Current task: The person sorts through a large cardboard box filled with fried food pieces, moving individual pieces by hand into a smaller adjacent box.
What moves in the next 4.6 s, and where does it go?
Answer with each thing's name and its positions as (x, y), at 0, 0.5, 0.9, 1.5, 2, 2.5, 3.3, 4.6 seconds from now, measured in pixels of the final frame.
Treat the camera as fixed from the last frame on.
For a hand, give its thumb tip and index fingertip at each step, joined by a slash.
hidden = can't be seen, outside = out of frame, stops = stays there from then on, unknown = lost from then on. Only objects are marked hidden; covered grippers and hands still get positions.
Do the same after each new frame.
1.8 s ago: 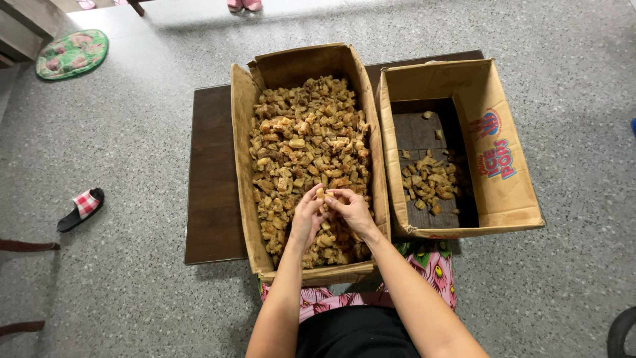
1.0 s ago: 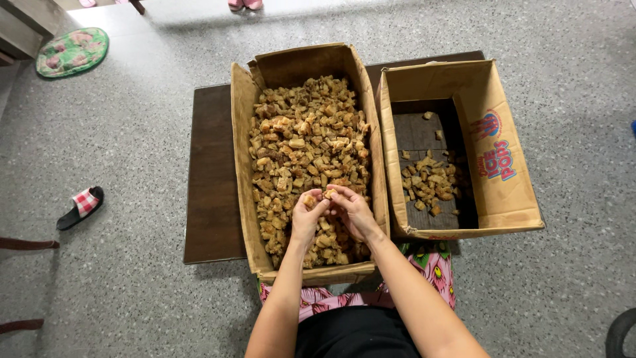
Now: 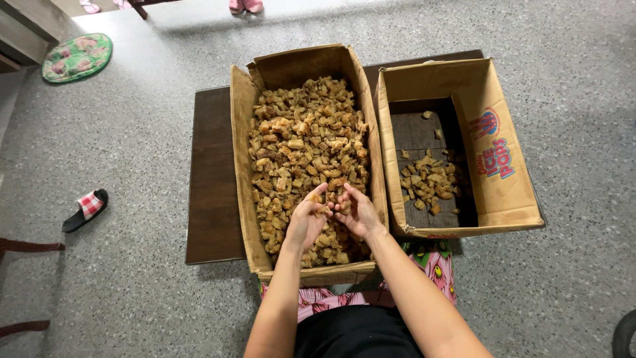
handful of fried food pieces: (330, 204) (327, 200) (338, 205) (329, 199) (341, 199) (352, 198) (337, 205) (340, 204)
left hand: (322, 204)/(326, 185) (328, 203)/(325, 195) (314, 196)/(323, 191) (323, 192)/(326, 191) (326, 191)/(330, 190) (326, 218)/(322, 206) (312, 197)/(318, 194) (332, 201)/(328, 196)
right hand: (348, 183)/(345, 196) (333, 193)/(326, 191) (349, 186)/(344, 192) (336, 195)/(330, 195) (344, 189)/(337, 184) (358, 178)/(353, 184) (343, 187)/(331, 191) (344, 187)/(336, 192)

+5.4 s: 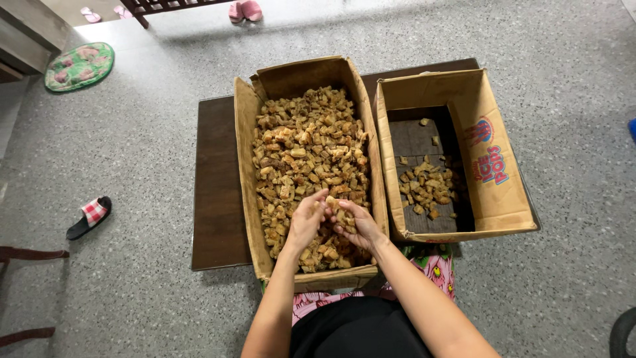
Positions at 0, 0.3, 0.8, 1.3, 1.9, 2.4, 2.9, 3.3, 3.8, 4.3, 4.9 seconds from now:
handful of fried food pieces: (342, 214) (343, 219) (345, 214) (347, 216) (345, 212) (377, 200) (432, 196) hidden hidden hidden hidden
left hand: (324, 203)/(326, 190) (331, 208)/(330, 198) (333, 198)/(348, 200) (345, 200)/(347, 191) (328, 201)/(324, 179) (313, 194)/(311, 181) (345, 216)/(344, 197) (313, 200)/(320, 196) (321, 205)/(322, 196) (319, 200)/(329, 201) (332, 205)/(332, 203)
right hand: (341, 201)/(330, 201) (338, 205)/(331, 205) (354, 189)/(336, 196) (351, 192)/(332, 198) (355, 187)/(335, 193) (381, 185)/(372, 178) (445, 172)/(462, 164) (369, 182)/(366, 177) (334, 206)/(331, 194) (343, 204)/(335, 196) (342, 207)/(339, 201)

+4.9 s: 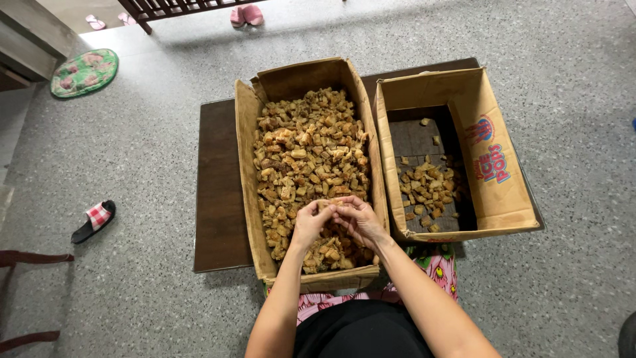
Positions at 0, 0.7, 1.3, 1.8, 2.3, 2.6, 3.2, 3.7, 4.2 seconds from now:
left hand: (331, 205)/(331, 203) (327, 197)/(330, 187) (314, 195)/(332, 192) (318, 189)/(325, 177) (329, 204)/(306, 172) (327, 200)/(323, 194) (323, 200)/(325, 192) (333, 194)/(328, 189) (308, 186)/(322, 191)
right hand: (341, 206)/(338, 200) (339, 205)/(329, 201) (346, 200)/(339, 201) (350, 187)/(347, 198) (330, 199)/(322, 197) (335, 196)/(328, 196) (341, 191)/(332, 194) (333, 198)/(328, 198) (344, 196)/(337, 192)

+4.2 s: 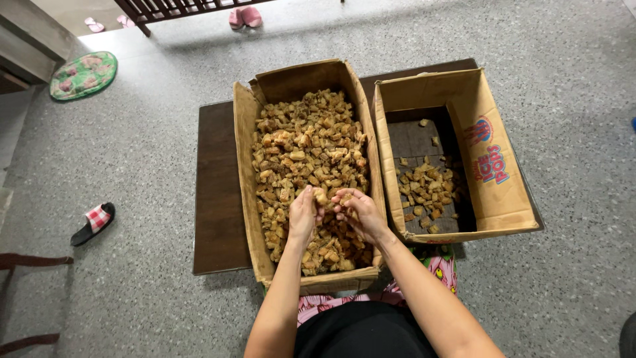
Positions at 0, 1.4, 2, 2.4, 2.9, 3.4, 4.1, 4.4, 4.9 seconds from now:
clump of fried food pieces: (335, 201) (355, 208) (426, 181) hidden hidden hidden hidden hidden hidden
cluster of fried food pieces: hidden hidden hidden hidden (324, 196) (321, 208) (324, 209) stops
left hand: (308, 187)/(322, 192) (296, 188)/(298, 183) (297, 187)/(295, 164) (304, 186)/(314, 162) (314, 200)/(316, 181) (317, 203)/(320, 198) (325, 210)/(325, 203) (313, 204)/(317, 203) (332, 210)/(329, 203)
right hand: (344, 197)/(338, 193) (354, 187)/(348, 190) (420, 172)/(435, 159) (360, 197)/(359, 189) (346, 191)/(343, 184) (343, 202)/(336, 196) (338, 201)/(333, 208) (347, 198)/(342, 199) (341, 203)/(338, 203)

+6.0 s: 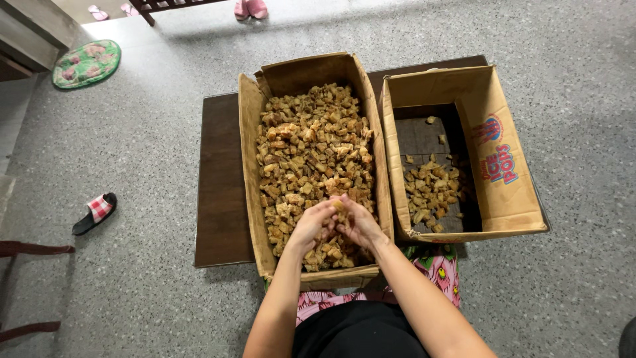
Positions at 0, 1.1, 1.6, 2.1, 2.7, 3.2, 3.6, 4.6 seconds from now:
cluster of fried food pieces: (339, 211) (345, 209) (346, 210) (342, 212) (342, 214) (348, 216) (349, 216) (340, 224)
left hand: (331, 206)/(341, 199) (322, 196)/(328, 191) (305, 188)/(313, 182) (324, 204)/(319, 190) (331, 204)/(333, 201) (301, 195)/(295, 180) (306, 204)/(301, 197) (320, 204)/(325, 201)
right hand: (345, 198)/(331, 202) (352, 194)/(339, 197) (362, 188)/(340, 192) (348, 199)/(342, 195) (344, 198)/(334, 199) (351, 194)/(347, 192) (352, 196)/(347, 198) (338, 208)/(332, 207)

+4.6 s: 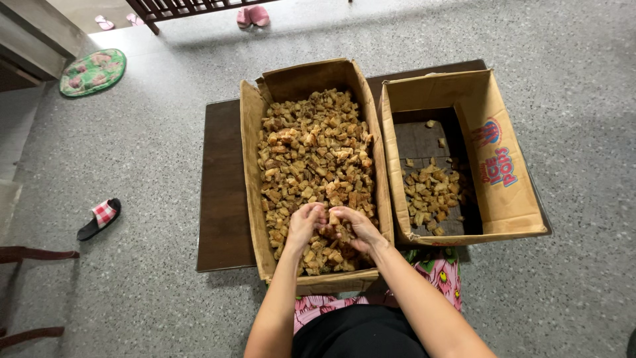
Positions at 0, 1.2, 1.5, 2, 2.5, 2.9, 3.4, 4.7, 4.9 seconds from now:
cluster of fried food pieces: (340, 227) (349, 218) (349, 215) (352, 216) (422, 184) hidden hidden hidden hidden
left hand: (320, 206)/(325, 204) (340, 203)/(348, 202) (336, 213)/(341, 196) (351, 204)/(358, 196) (311, 209)/(308, 205) (326, 227)/(325, 217) (327, 215)/(325, 202) (328, 215)/(327, 203) (331, 216)/(331, 204)
right hand: (337, 211)/(331, 209) (359, 189)/(340, 198) (365, 189)/(344, 195) (364, 190)/(344, 199) (430, 163)/(423, 163) (427, 172)/(438, 160) (333, 213)/(334, 194) (349, 207)/(345, 203) (345, 206)/(336, 205)

